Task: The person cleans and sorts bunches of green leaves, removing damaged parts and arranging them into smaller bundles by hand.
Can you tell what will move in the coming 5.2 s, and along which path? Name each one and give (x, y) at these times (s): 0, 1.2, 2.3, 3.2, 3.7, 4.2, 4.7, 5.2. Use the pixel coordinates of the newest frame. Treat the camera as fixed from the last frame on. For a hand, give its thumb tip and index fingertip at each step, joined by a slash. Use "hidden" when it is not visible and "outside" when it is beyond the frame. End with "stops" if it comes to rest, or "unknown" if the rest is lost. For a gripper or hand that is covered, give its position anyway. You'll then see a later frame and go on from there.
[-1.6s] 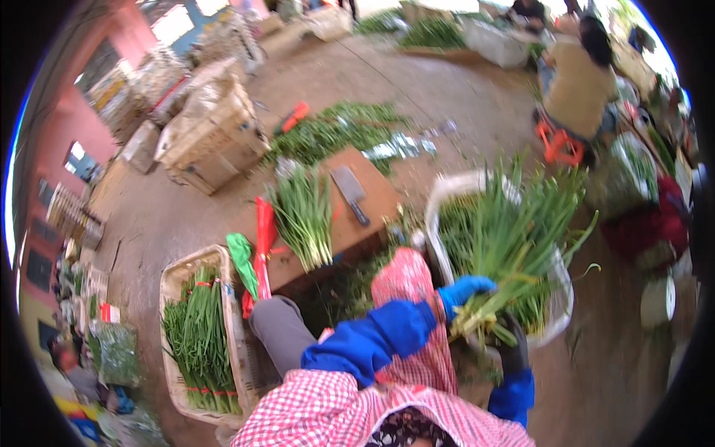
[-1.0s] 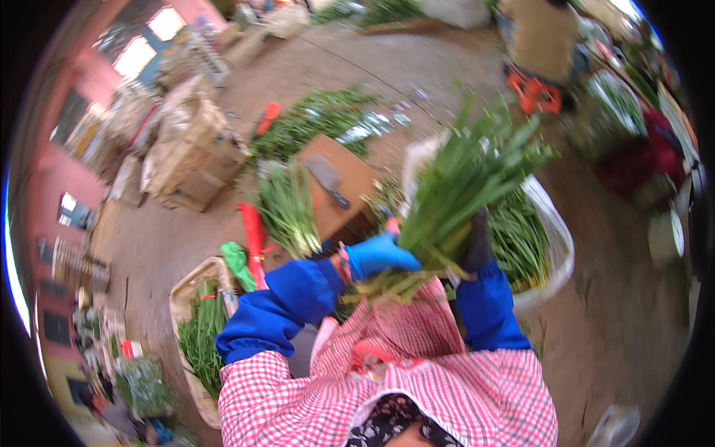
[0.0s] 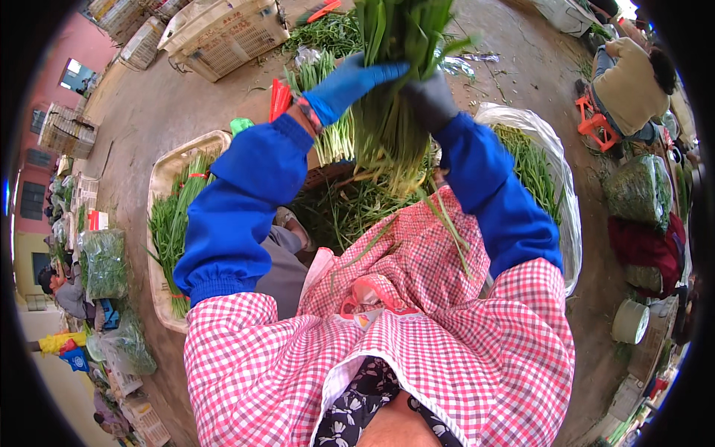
bunch of long green garlic leaves: (397, 78) (350, 77) (191, 216) (184, 221) (202, 211) (189, 242) (197, 211) (182, 198)
left hand: (403, 69)/(405, 58) (338, 30)/(353, 29) (110, 194)/(121, 202) (128, 196)/(151, 192) (208, 226)/(219, 211) (162, 240)/(180, 238) (107, 161)/(123, 163) (109, 196)/(115, 197)
right hand: (398, 73)/(391, 68) (340, 57)/(331, 46) (375, 209)/(374, 212) (316, 192)/(311, 182) (362, 159)/(358, 156) (375, 196)/(380, 179) (326, 246)/(302, 221) (387, 227)/(386, 215)

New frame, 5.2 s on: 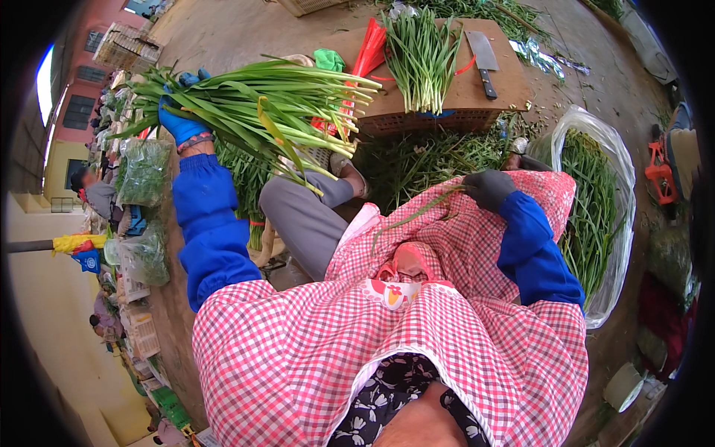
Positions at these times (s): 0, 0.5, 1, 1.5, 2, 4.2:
bunch of long green garlic leaves: (251, 103) (282, 110) (281, 98) (286, 98) (277, 96) (307, 107)
left hand: (169, 87)/(177, 87) (185, 83)/(197, 82) (198, 60)/(212, 62) (186, 48)/(199, 48) (187, 64)/(199, 59) (208, 75)/(220, 63)
right hand: (459, 191)/(460, 179) (378, 117)/(373, 96) (406, 121)/(400, 109) (429, 160)/(413, 134) (449, 169)/(443, 137) (598, 267)/(619, 276)

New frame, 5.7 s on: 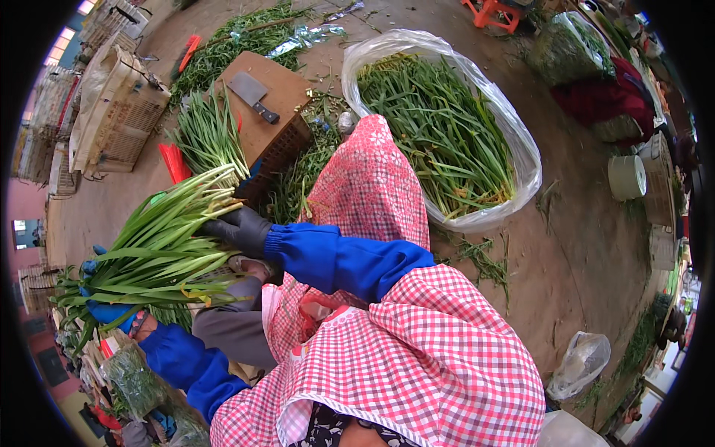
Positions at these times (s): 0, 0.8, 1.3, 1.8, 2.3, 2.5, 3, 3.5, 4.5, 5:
bunch of long green garlic leaves: (156, 251) (147, 260) (145, 270) (153, 265) (143, 271) (144, 275) (147, 266) (147, 261) (137, 235) (138, 236)
left hand: (86, 284)/(86, 266) (80, 293)/(81, 283) (75, 292)/(78, 286) (86, 296)/(89, 291) (86, 286)/(89, 284) (82, 287)/(82, 286) (74, 291)/(77, 285) (76, 291)/(75, 283) (79, 283)/(75, 270) (86, 289)/(81, 275)
right hand: (207, 232)/(200, 225) (206, 227)/(200, 216) (248, 246)/(243, 251) (214, 229)/(203, 221) (214, 220)/(206, 214) (219, 219)/(209, 217) (258, 237)/(248, 240) (209, 228)/(199, 210) (207, 268)/(203, 264) (216, 231)/(208, 227)

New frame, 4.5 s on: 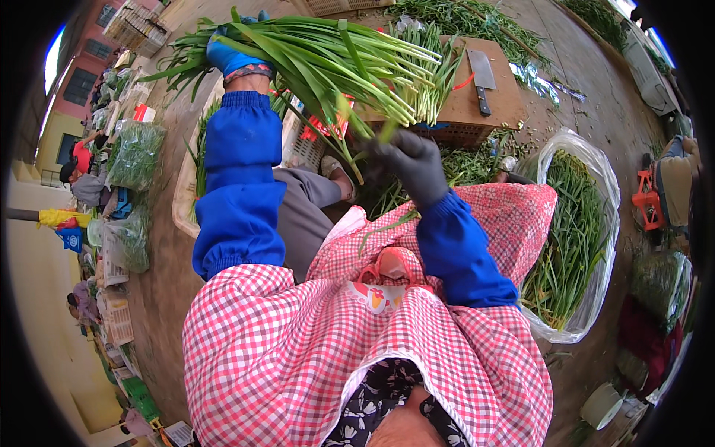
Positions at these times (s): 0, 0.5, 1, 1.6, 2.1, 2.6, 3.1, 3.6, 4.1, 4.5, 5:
bunch of long green garlic leaves: (313, 61) (306, 63) (299, 69) (320, 82) (296, 80) (314, 81) (339, 83) (338, 81) (306, 81) (309, 79) (371, 56)
left hand: (213, 34)/(224, 22) (208, 46)/(220, 32) (208, 45)/(221, 29) (226, 46)/(241, 36) (207, 56)/(218, 52) (218, 59)/(233, 51) (245, 45)/(264, 42) (243, 44)/(260, 37) (226, 49)/(238, 43) (221, 47)/(238, 35) outside
right hand: (375, 153)/(369, 146) (398, 137)/(387, 125) (420, 210)/(417, 198) (387, 120)/(386, 120) (427, 207)/(418, 192) (367, 134)/(366, 126) (391, 138)/(391, 115) (396, 134)/(393, 129) (431, 177)/(425, 161) (388, 142)/(398, 113) (436, 138)/(433, 119)

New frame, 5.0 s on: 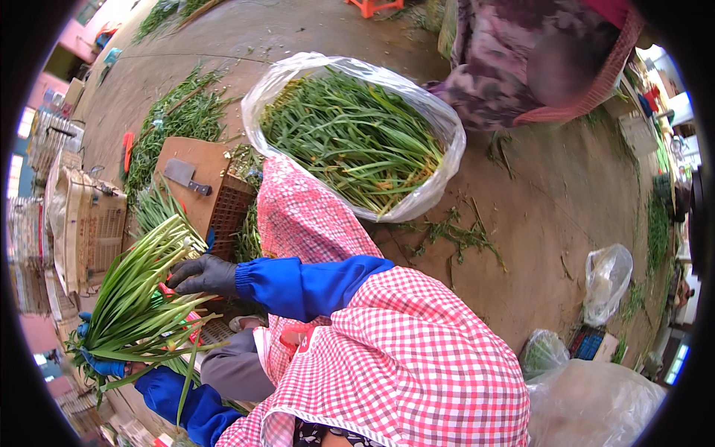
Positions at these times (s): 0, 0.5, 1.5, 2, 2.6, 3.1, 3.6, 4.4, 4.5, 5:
bunch of long green garlic leaves: (132, 304) (133, 290) (137, 283) (122, 284) (136, 265) (134, 273) (140, 296) (159, 325) (159, 319) (151, 331)
left hand: (88, 347)/(81, 328) (80, 320)/(79, 305) (77, 303)/(75, 276) (84, 285)/(83, 260) (97, 260)/(99, 239) (98, 296)/(93, 299) (88, 333)/(85, 318) (119, 365)/(116, 351) (119, 362)/(116, 349) (123, 382)/(117, 373)
right hand: (182, 295)/(173, 285) (180, 271)/(173, 259) (212, 313)/(215, 322) (252, 291)/(246, 289) (261, 299)/(261, 295) (272, 298)/(266, 296) (233, 303)/(221, 303) (226, 261)/(224, 283) (238, 271)/(234, 291) (271, 317)/(251, 312)

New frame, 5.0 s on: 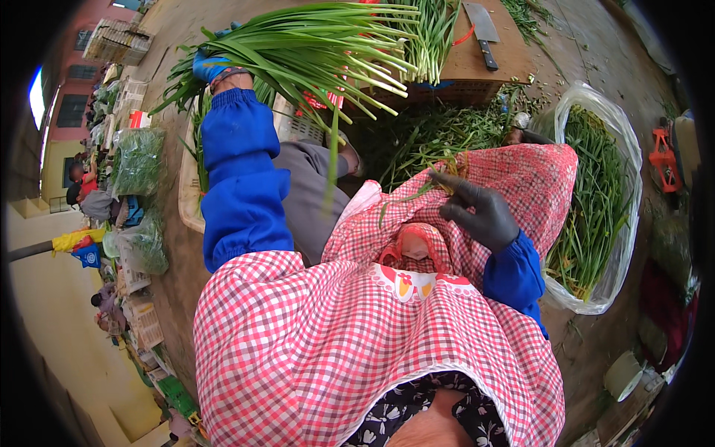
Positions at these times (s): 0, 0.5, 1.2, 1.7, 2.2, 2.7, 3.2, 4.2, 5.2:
bunch of long green garlic leaves: (296, 50) (309, 50) (316, 55) (303, 52) (311, 53) (306, 49) (323, 52) (310, 67) (287, 82)
left hand: (200, 46)/(208, 33) (208, 41)/(217, 29) (221, 41)/(238, 27) (205, 42)/(219, 27) (217, 22)/(230, 12) (207, 27)/(226, 14) (234, 25)/(250, 16) (201, 34)/(215, 18) (175, 44)/(178, 48)
right hand: (444, 215)/(435, 186) (389, 118)/(371, 103) (413, 96)/(400, 88) (430, 178)/(429, 162) (392, 98)/(375, 86) (443, 188)/(435, 178) (364, 115)/(363, 94) (403, 94)/(387, 90) (430, 147)/(424, 146)

